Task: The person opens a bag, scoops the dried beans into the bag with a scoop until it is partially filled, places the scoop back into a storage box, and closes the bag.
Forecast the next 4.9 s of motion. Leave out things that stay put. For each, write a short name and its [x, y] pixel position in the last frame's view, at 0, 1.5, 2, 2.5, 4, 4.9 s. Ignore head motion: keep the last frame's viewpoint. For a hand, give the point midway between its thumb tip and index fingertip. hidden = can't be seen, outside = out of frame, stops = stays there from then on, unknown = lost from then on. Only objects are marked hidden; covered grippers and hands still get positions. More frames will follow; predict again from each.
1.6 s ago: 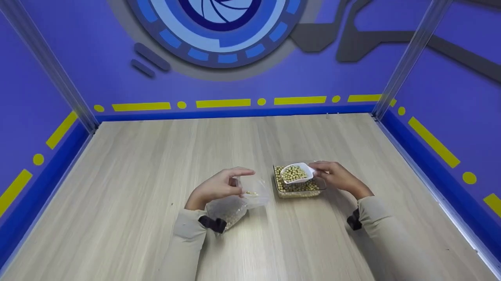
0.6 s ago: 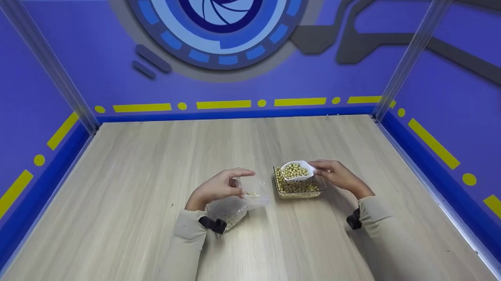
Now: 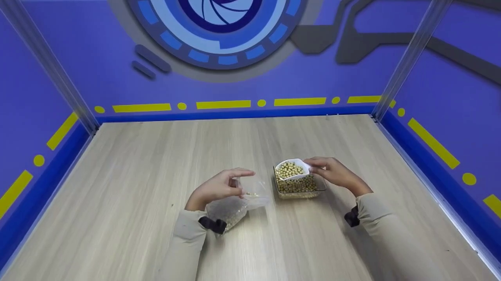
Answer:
white plastic scoop: [293, 169] [270, 181] stops
right hand: [307, 169] [285, 178] stops

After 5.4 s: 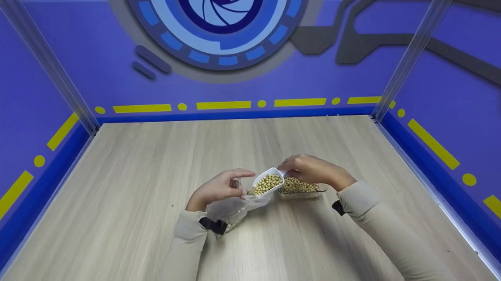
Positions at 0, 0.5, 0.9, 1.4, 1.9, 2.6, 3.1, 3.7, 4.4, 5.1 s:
white plastic scoop: [268, 181] [269, 180] [270, 179] [270, 178] [269, 176] [286, 169] [301, 168] [311, 169] stops
left hand: [253, 186] [252, 187] [253, 187] [252, 186] [250, 184] [247, 183] [244, 181] [248, 183] stops
right hand: [286, 176] [285, 177] [285, 175] [285, 173] [286, 171] [303, 167] [317, 167] [326, 166] [327, 163] [322, 162]

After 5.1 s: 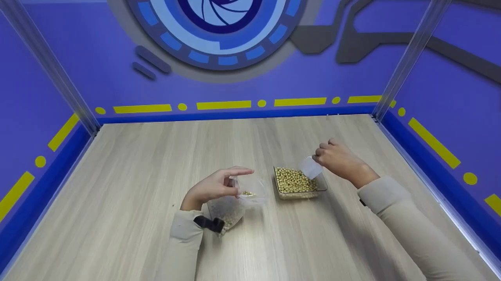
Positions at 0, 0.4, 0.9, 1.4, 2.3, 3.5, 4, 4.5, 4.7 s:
white plastic scoop: [311, 167] [310, 169] [308, 170] [306, 171] [301, 175] [295, 179] stops
right hand: [322, 162] [318, 163] [320, 166] [318, 169] [312, 173] [306, 178] [309, 180] stops

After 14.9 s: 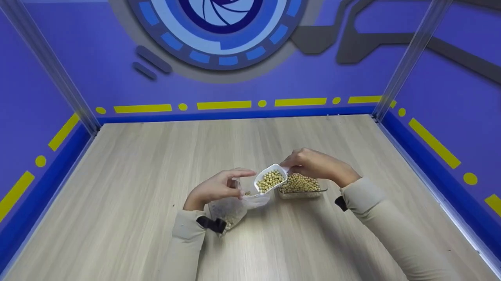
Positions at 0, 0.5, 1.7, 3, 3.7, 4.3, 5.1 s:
white plastic scoop: [272, 178] [272, 178] [271, 178] [295, 168] [313, 170] [316, 172] [315, 177]
right hand: [287, 175] [287, 174] [286, 172] [312, 166] [327, 166] [329, 169] [328, 174]

